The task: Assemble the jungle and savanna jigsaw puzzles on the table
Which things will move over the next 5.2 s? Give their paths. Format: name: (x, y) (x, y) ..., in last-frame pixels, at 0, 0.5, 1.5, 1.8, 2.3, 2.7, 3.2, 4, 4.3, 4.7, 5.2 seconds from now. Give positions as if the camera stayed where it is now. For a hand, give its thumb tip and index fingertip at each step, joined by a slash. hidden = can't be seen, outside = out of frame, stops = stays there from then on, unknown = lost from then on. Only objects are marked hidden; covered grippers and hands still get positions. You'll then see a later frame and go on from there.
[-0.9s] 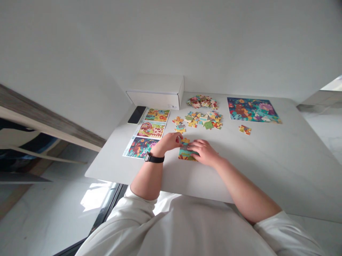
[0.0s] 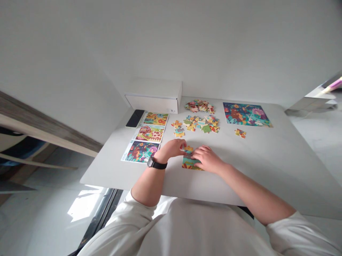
tree trunk edge piece: hidden hidden hidden hidden hidden hidden (204, 124) (199, 139) (197, 142) (196, 141) (190, 141)
left hand: (187, 153)/(186, 147) (171, 133)/(171, 129) (177, 138)/(178, 135) (177, 136)/(178, 131) (184, 140)/(187, 133) (188, 142)/(188, 136) (187, 140)/(187, 133) (196, 137)/(195, 134) (198, 141)/(195, 141) (195, 141)/(191, 140) (187, 141)/(185, 141)
right hand: (195, 165)/(191, 160) (194, 163)/(189, 157) (192, 134)/(190, 131) (192, 134)/(189, 132) (199, 127)/(195, 123) (207, 128)/(203, 126) (202, 127)/(202, 124) (203, 136)/(204, 132) (198, 140)/(199, 134) (198, 139)/(199, 139) (197, 144)/(193, 143)

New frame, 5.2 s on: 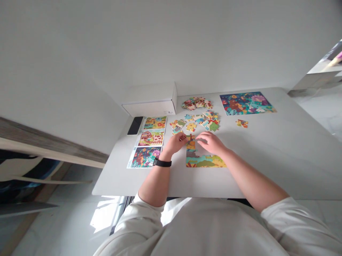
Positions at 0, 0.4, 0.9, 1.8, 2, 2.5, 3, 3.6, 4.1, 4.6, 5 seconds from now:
green bush puzzle piece: (213, 127) (213, 127) (213, 127) (213, 127) (213, 127) (213, 128) (226, 126) stops
teal and green puzzle piece: hidden hidden hidden hidden hidden hidden (207, 125) (204, 130) stops
left hand: (188, 140)/(186, 140) (186, 140)/(187, 137) (188, 143)/(189, 138) (190, 146)/(192, 144) (190, 147)/(192, 146) (191, 146)/(193, 143) (188, 141)/(191, 138) (188, 140)/(191, 138) (186, 139)/(187, 134) (183, 138)/(184, 132) (183, 138)/(184, 132)
right hand: (199, 141)/(195, 140) (197, 145)/(192, 144) (197, 147)/(192, 145) (196, 149)/(194, 150) (197, 150)/(195, 151) (210, 133)/(206, 128) (221, 132)/(222, 128) (209, 132)/(206, 127) (211, 125)/(208, 119) (209, 122)/(207, 118) (184, 123)/(178, 118)

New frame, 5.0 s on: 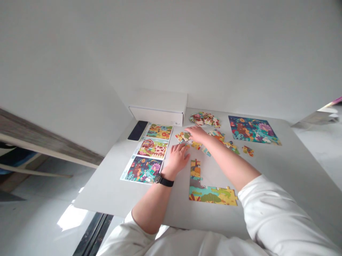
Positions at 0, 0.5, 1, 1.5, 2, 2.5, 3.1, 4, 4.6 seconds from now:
green treetop puzzle piece: (185, 136) (190, 136) (204, 152) (201, 151) (196, 152) (196, 153) stops
left hand: (187, 155)/(189, 148) (188, 154)/(191, 147) (196, 154)/(197, 149) (195, 153)/(195, 146) (190, 154)/(192, 146) (190, 156)/(192, 148) (191, 157)/(194, 152) (198, 187)/(202, 159) (196, 185)/(201, 161)
right hand: (190, 137)/(184, 131) (194, 137)/(192, 135) (206, 155)/(207, 153) (206, 154)/(206, 146) (203, 159)/(198, 156) (202, 160)/(197, 159) (201, 162)/(197, 160) (231, 190)/(226, 182) (229, 196)/(226, 189)

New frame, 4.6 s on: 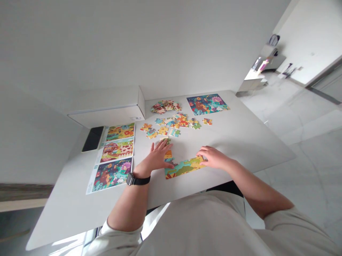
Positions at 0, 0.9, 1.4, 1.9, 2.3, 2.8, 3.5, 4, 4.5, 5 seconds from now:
red and yellow corner piece: hidden hidden hidden hidden hidden hidden (183, 125) (185, 129) (193, 133) (191, 135)
left hand: (173, 167)/(172, 145) (160, 141)/(161, 138) (162, 142)/(163, 139) (163, 142)/(164, 139) (163, 142)/(164, 139) stops
right hand: (201, 164)/(197, 159) (214, 124)/(210, 122) (211, 128)/(207, 125) (210, 129)/(207, 126) (207, 130)/(205, 125) (199, 133)/(195, 129) (183, 131)/(178, 127) (190, 134)/(187, 134) (193, 136)/(193, 130) (191, 136)/(193, 132)

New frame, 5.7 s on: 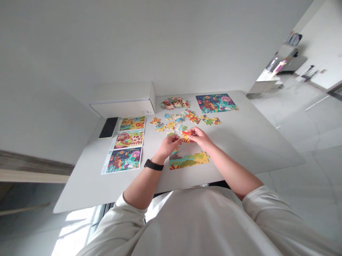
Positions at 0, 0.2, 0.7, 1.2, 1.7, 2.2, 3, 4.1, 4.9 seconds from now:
red and yellow corner piece: (187, 137) (188, 137) (202, 138) (216, 154) (212, 155) (212, 155) (208, 153) stops
left hand: (184, 139)/(181, 143) (185, 140)/(182, 144) (194, 143)/(194, 142) (202, 161)/(206, 156) (200, 161)/(205, 156) (200, 161)/(207, 158) (190, 157)/(196, 150) (158, 138)/(159, 137) (154, 131)/(152, 126)
right hand: (186, 137)/(189, 134) (186, 138)/(190, 134) (201, 137)/(203, 134) (212, 154)/(213, 151) (211, 154)/(209, 150) (212, 154)/(211, 150) (208, 153)/(207, 150) (210, 130)/(207, 128) (187, 134)/(183, 132)

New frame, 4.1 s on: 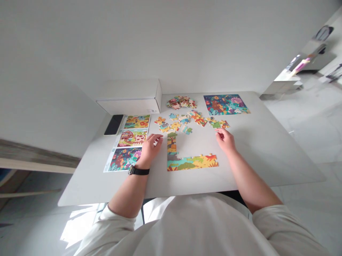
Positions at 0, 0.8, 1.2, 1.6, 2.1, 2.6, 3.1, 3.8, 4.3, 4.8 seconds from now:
teal and green puzzle piece: (188, 130) (187, 130) (195, 126) (192, 126) stops
left hand: (162, 139)/(163, 138) (158, 131)/(157, 125) (163, 134)/(165, 130) (166, 133)/(167, 126) (171, 135)/(173, 129) (170, 134)/(171, 128) (172, 134)/(173, 128) (169, 130)/(169, 125) stops
right hand: (217, 134)/(214, 132) (192, 136)/(187, 134) (197, 135)/(195, 132) (195, 136)/(192, 131) (192, 129)/(189, 125) (184, 128)/(180, 123) (192, 122)/(191, 121) (189, 126)/(186, 118) (189, 123)/(188, 119) (183, 124)/(183, 118)

